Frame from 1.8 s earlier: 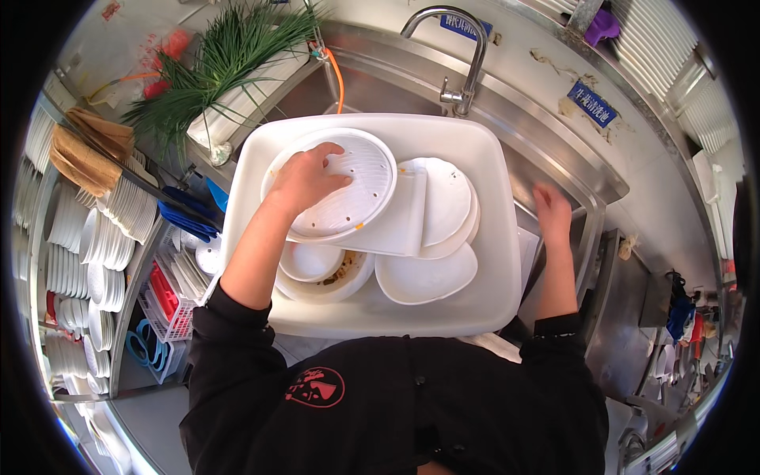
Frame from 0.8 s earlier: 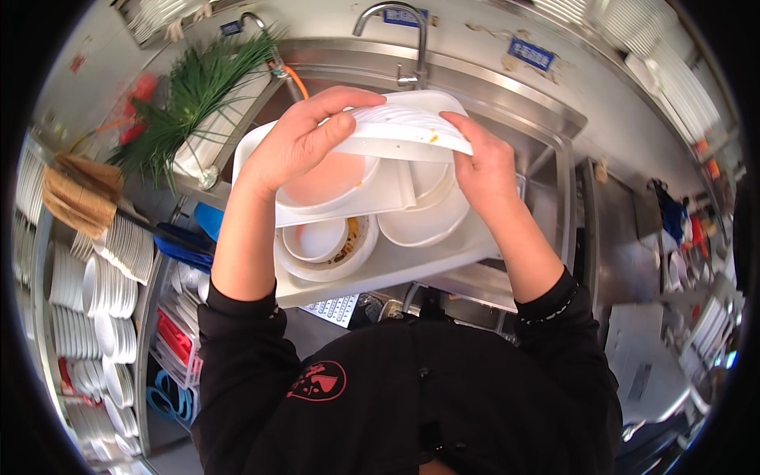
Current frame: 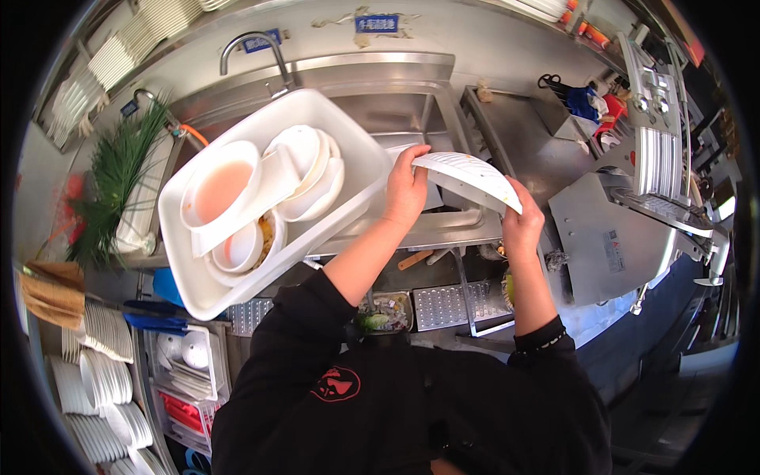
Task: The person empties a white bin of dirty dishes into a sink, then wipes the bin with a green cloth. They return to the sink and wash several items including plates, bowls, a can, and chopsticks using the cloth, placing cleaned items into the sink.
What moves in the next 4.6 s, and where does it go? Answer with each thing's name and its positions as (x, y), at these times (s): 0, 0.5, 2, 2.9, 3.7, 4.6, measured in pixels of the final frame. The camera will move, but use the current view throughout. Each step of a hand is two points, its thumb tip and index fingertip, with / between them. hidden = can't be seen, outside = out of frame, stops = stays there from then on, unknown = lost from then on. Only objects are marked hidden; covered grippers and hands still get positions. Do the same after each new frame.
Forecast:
white perforated strainer plate: (467, 178) (426, 182) hidden (405, 187) stops
wide white shallow bowl: (221, 188) (221, 188) (246, 207) (414, 347) (417, 329) (434, 317)
left hand: (422, 165)/(422, 149) (415, 194)/(415, 191) (207, 253)/(210, 229) (390, 370)/(383, 353) (413, 350)/(411, 345) (417, 356)/(406, 336)
right hand: (515, 196)/(511, 178) (446, 185)/(449, 185) (291, 205)/(290, 205) (450, 354)/(451, 346) (432, 331)/(442, 324) (461, 339)/(482, 315)

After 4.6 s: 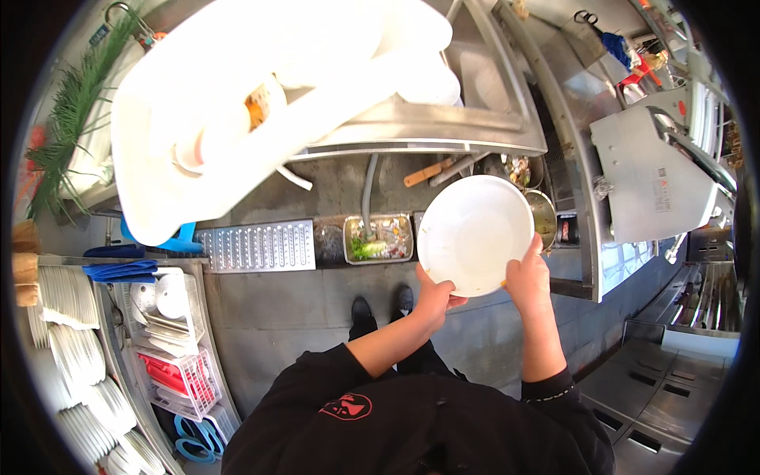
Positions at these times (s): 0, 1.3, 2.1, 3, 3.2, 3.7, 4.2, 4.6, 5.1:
wide white shallow bowl: (475, 235) (445, 70) (454, 40) stops
white rectangular plate: hidden (222, 86) (225, 86) (222, 47) (234, 45) outside (455, 42) (417, 54) (428, 56)
left hand: (455, 285)/(435, 261) (457, 89)/(449, 86) (244, 101)/(239, 79) (217, 61)/(211, 50) (234, 73)/(232, 76) outside (468, 35)/(463, 43) (426, 58)/(432, 63) (479, 73)/(470, 71)
right hand: (516, 263)/(537, 235) (459, 94)/(454, 94) (269, 84)/(260, 68) (288, 28)/(285, 26) (300, 20)/(294, 17) outside (481, 57)/(480, 58) (431, 70)/(431, 66) (446, 71)/(441, 66)

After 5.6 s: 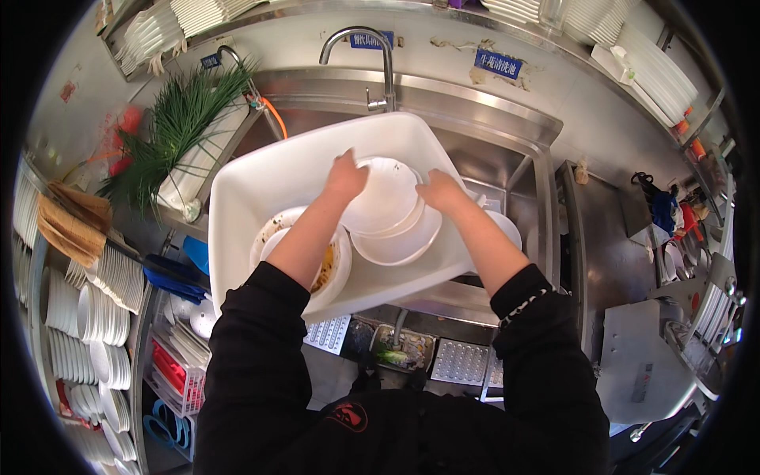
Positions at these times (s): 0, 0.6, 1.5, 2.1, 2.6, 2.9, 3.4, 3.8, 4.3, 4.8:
stack of round white plates: (380, 195) (373, 191) (496, 164) (487, 246) (499, 240) (499, 240) (499, 240) (499, 240) (499, 240) hidden
stack of white dishes with oval bowl: (399, 237) (399, 237) (399, 237) (399, 237) (399, 237) (381, 205) (378, 206) (383, 179) (378, 142) (372, 108)
left hand: (369, 169)/(352, 152) (343, 183)/(328, 176) (455, 148)/(454, 131) (466, 253)/(456, 245) (458, 180)/(458, 160) (349, 185)/(334, 179) (351, 182)/(347, 192) (351, 161)/(351, 168) (342, 137)/(345, 135) (320, 102)/(326, 95)
right hand: (417, 187)/(427, 180) (402, 191)/(413, 191) (536, 166)/(532, 164) (509, 245)/(512, 237) (499, 193)/(496, 194) (413, 207)/(425, 212) (414, 206)/(417, 208) (426, 180)/(437, 173) (428, 147)/(436, 125) (441, 117)/(450, 91)

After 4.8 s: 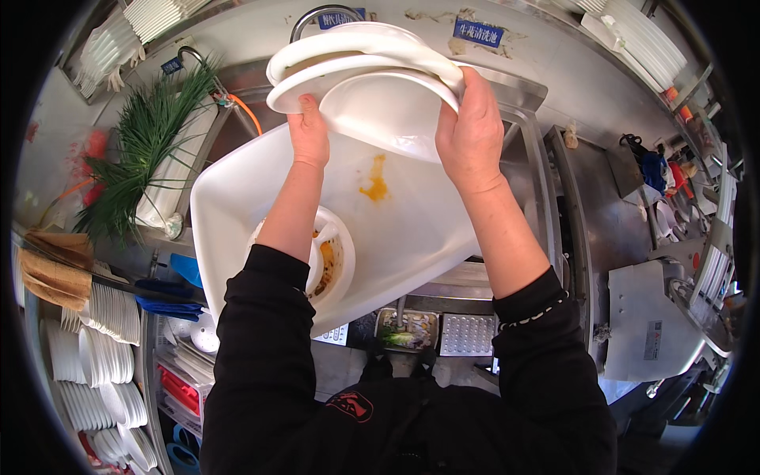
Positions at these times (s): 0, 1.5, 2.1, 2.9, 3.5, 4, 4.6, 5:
stack of white dishes with oval bowl: (370, 93) (484, 220) (488, 217) (519, 228) stops
dirty white dish with small bowl and spoon: (311, 256) (311, 256) (311, 256) (300, 269) (332, 235) (444, 221) (516, 340) (500, 362)
left hand: (302, 92)/(305, 83) (448, 210)/(441, 217) (500, 219)/(482, 207) (271, 267)/(256, 253) (301, 238)/(291, 236) (384, 217)/(354, 194) (452, 327)/(412, 302) (447, 342)/(394, 314)
right hand: (448, 98)/(459, 69) (522, 212)/(521, 209) (507, 220)/(511, 219) (323, 266)/(347, 244) (354, 224)/(390, 192) (494, 214)/(538, 170) (544, 363)/(612, 360) (519, 388)/(589, 408)

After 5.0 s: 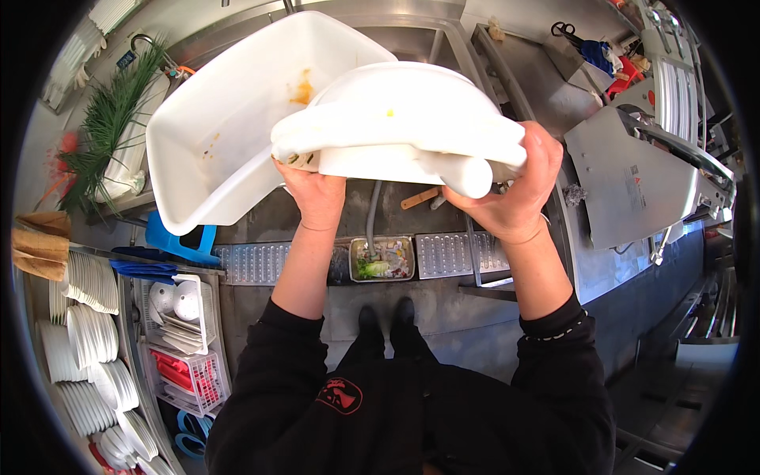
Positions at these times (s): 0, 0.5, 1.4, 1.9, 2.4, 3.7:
dirty white dish with small bowl and spoon: (398, 128) (417, 156) (439, 112) (415, 123) (406, 119) (355, 93)
left hand: (346, 142)/(291, 127) (370, 136)/(345, 123) (406, 91)/(395, 95) (389, 102)/(385, 107) (415, 110)/(405, 101) (379, 95)/(383, 100)
right hand: (443, 171)/(531, 124) (447, 155)/(493, 134) (463, 71)/(469, 63) (431, 84)/(441, 79) (418, 88)/(417, 83) (402, 86)/(404, 98)

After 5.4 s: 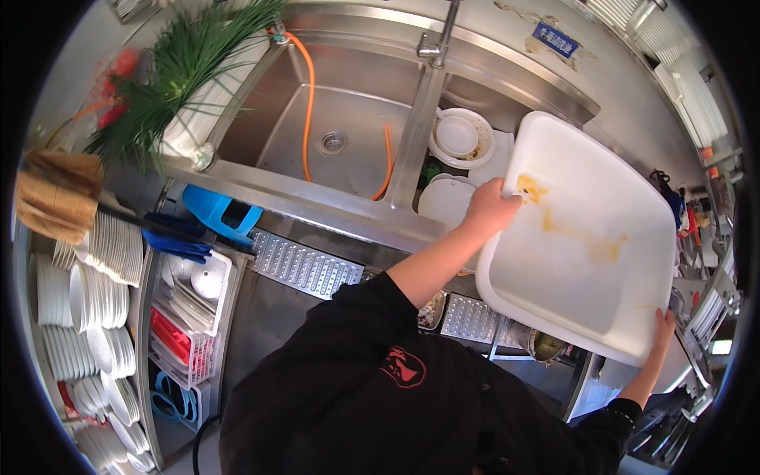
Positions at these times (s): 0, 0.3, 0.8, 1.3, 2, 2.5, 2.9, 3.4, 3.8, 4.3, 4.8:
large white plastic bin: (578, 240) (538, 216) (532, 225) (534, 223) (563, 243) (567, 358) (526, 420) (501, 395) (501, 386) (513, 415) (531, 293)
green cloth: (429, 173) hidden hidden hidden (499, 125) (535, 218) (466, 321) (410, 345) (403, 362) (428, 342) (477, 139)
left hand: (514, 198)/(509, 192) (470, 125)/(474, 143) (455, 133)/(457, 142) (448, 121)/(448, 130) (509, 138)/(504, 145) (541, 233)/(539, 246) (471, 317)/(468, 326) (416, 340)/(418, 341) (408, 357)/(411, 361) (436, 338)/(436, 342) (485, 154)/(490, 153)
right hand: (659, 309)/(658, 309) (624, 305)/(623, 310) (614, 311)/(611, 314) (616, 303)/(611, 306) (600, 369)/(598, 373) outside outside (572, 412)/(580, 406) (576, 376)/(578, 374) outside (542, 434)/(554, 426)

